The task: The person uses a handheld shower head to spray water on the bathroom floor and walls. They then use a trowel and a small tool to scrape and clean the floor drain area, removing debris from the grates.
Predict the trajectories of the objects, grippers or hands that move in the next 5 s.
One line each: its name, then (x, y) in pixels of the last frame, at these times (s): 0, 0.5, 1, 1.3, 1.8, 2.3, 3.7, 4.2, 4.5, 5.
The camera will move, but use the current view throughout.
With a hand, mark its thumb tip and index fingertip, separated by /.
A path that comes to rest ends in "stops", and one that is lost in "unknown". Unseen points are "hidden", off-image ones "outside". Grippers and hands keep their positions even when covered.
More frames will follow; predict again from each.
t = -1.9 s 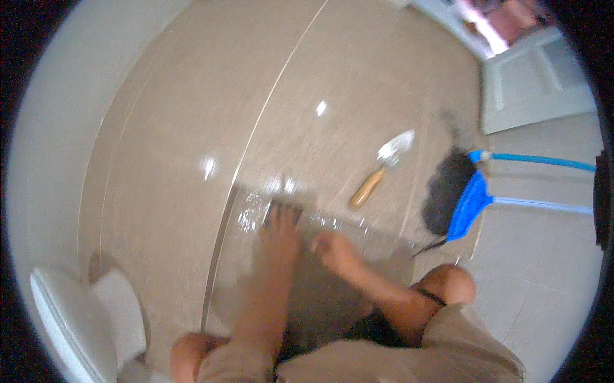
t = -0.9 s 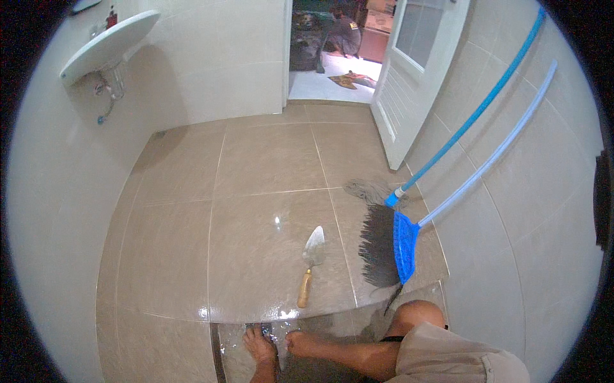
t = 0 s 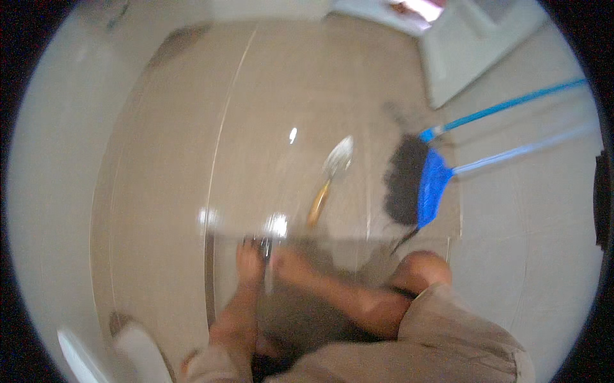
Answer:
left hand: (260, 250)/(258, 239) (260, 253)/(249, 245) (260, 254)/(244, 243) (254, 248)/(244, 241) (260, 254)/(255, 246) (276, 274)/(268, 256) (254, 260)/(250, 248) (270, 252)/(256, 234) (285, 262)/(277, 244) (275, 263)/(269, 247)
right hand: (275, 263)/(277, 264) (300, 268)/(300, 265) (306, 225)/(311, 222) (273, 251)/(275, 237) (277, 257)/(276, 238) (283, 266)/(279, 249) (298, 270)/(288, 253) (307, 267)/(300, 249) (303, 267)/(298, 250) (278, 251)/(278, 233)

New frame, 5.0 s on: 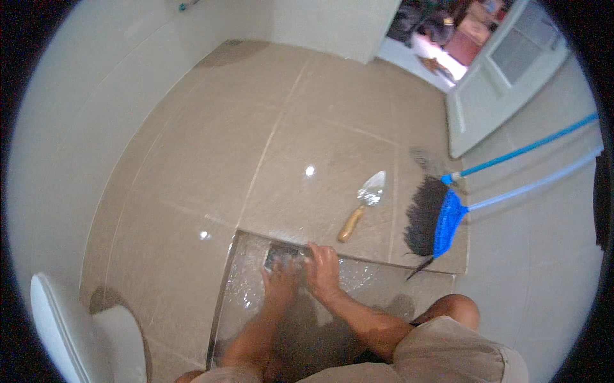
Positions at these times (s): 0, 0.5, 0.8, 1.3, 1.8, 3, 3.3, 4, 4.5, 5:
left hand: (296, 279)/(293, 261) (299, 282)/(290, 262) (276, 261)/(262, 244) (278, 262)/(271, 244) (278, 261)/(269, 241) (275, 265)/(259, 250) (281, 254)/(270, 244) (265, 290)/(257, 290) (268, 259)/(257, 259) (268, 253)/(260, 256)
right hand: (308, 263)/(312, 246) (352, 219)/(363, 207) (350, 222)/(362, 206) (348, 218)/(359, 200) (294, 287)/(294, 268) (291, 258)/(303, 260) (291, 258)/(300, 259) (279, 278)/(291, 278) (280, 260)/(289, 266) (283, 260)/(284, 263)

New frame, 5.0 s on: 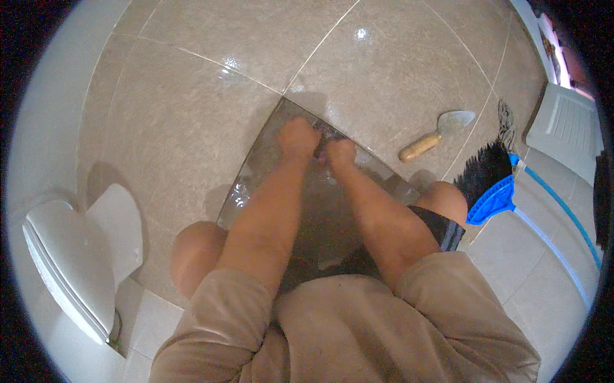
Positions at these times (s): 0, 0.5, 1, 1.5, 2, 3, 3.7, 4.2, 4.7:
metal trowel with wooden handle: (438, 135) (438, 135) (438, 135) (438, 135) (438, 135) (438, 135) (438, 135) (444, 125) (446, 152)
left hand: (317, 134)/(304, 134) (313, 140)/(303, 141) (318, 149)/(305, 144) (309, 145)/(300, 140) (312, 147)/(299, 141) (305, 145)/(295, 143) (340, 141)/(329, 117) (355, 158)/(353, 133) (342, 150)/(344, 128)
right hand: (328, 143)/(328, 146) (323, 146)/(329, 149) (330, 152)/(340, 158) (317, 151)/(333, 159) (319, 149)/(326, 157) (314, 146)/(319, 154) (359, 143)/(359, 148) (424, 121)/(440, 130) (428, 162)/(439, 156)

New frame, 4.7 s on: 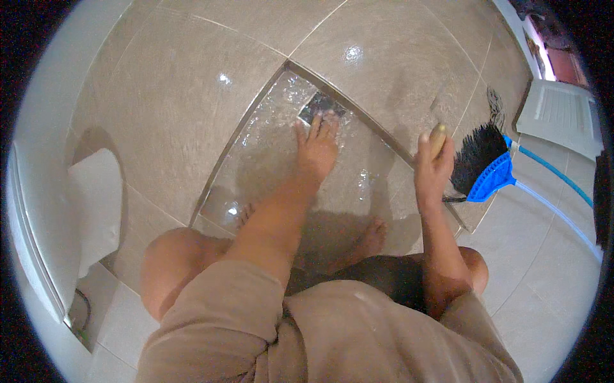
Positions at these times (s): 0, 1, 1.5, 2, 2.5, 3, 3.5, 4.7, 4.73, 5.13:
metal trowel with wooden handle: (441, 124) (371, 153) (335, 174) (393, 126) (435, 144) (451, 140) stops
small red screwdriver: hidden hidden hidden hidden hidden hidden (583, 123) (422, 131) (422, 130) (391, 122)
left hand: (334, 140)/(336, 117) (342, 113)/(346, 104) (302, 133)/(300, 116) (319, 142)/(311, 115) (309, 132)/(299, 108) (306, 142)/(308, 127) (310, 139)/(308, 118) (432, 121)/(432, 115) (431, 119)/(430, 115) (377, 101)/(376, 105)
right hand: (425, 140)/(433, 135) (359, 171)/(363, 169) (339, 187)/(349, 180) (385, 142)/(398, 134) (422, 150)/(431, 148) (553, 135)/(540, 115) (579, 147)/(575, 136) (425, 142)/(418, 141) (424, 142)/(417, 140) (399, 139)/(397, 128)

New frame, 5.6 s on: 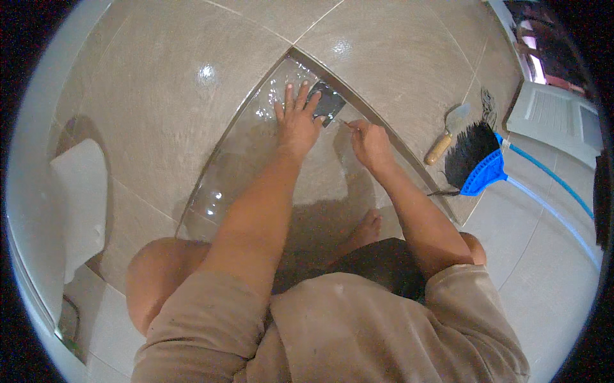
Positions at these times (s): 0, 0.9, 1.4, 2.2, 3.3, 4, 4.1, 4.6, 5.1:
small red screwdriver: (350, 125) (343, 123) (340, 122) (333, 115) (321, 112) (317, 109) (317, 109) (327, 107) (335, 105)
left hand: (321, 118)/(317, 93) (325, 114)/(314, 87) (319, 114)/(310, 84) (304, 117)/(306, 90) (303, 115)/(299, 87) (304, 113)/(300, 95) (302, 113)/(298, 94) (295, 110)/(298, 94) (301, 110)/(303, 97)
right hand: (355, 130)/(352, 125) (333, 105)/(335, 104) (345, 131)/(340, 119) (335, 116)/(334, 115) (327, 117)/(325, 115) (320, 109)/(316, 111) (319, 109)/(316, 111) (311, 115)/(315, 114) (337, 114)/(336, 107)

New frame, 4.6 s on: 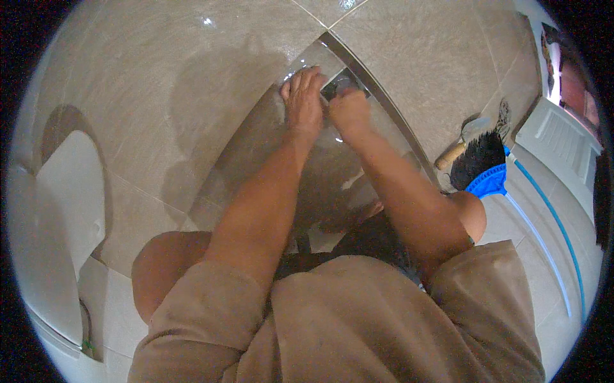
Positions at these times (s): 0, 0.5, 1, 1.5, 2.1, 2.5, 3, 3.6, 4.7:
small red screwdriver: (352, 97) (360, 94) (339, 86) (337, 96) (366, 103) (372, 126) stops
left hand: (318, 94)/(323, 78) (324, 95)/(327, 81) (308, 84)/(318, 69) (309, 82)/(320, 70) (336, 101)/(337, 78) (340, 97)/(343, 74) (331, 95)/(329, 70) (338, 96)/(323, 56) (346, 113)/(342, 83)
right hand: (333, 102)/(337, 100) (360, 104)/(360, 95) (338, 88)/(335, 86) (338, 103)/(337, 101) (368, 109)/(366, 100) (373, 133)/(374, 128) (375, 135)/(376, 131) (367, 138)/(375, 135) (369, 136)/(379, 130)

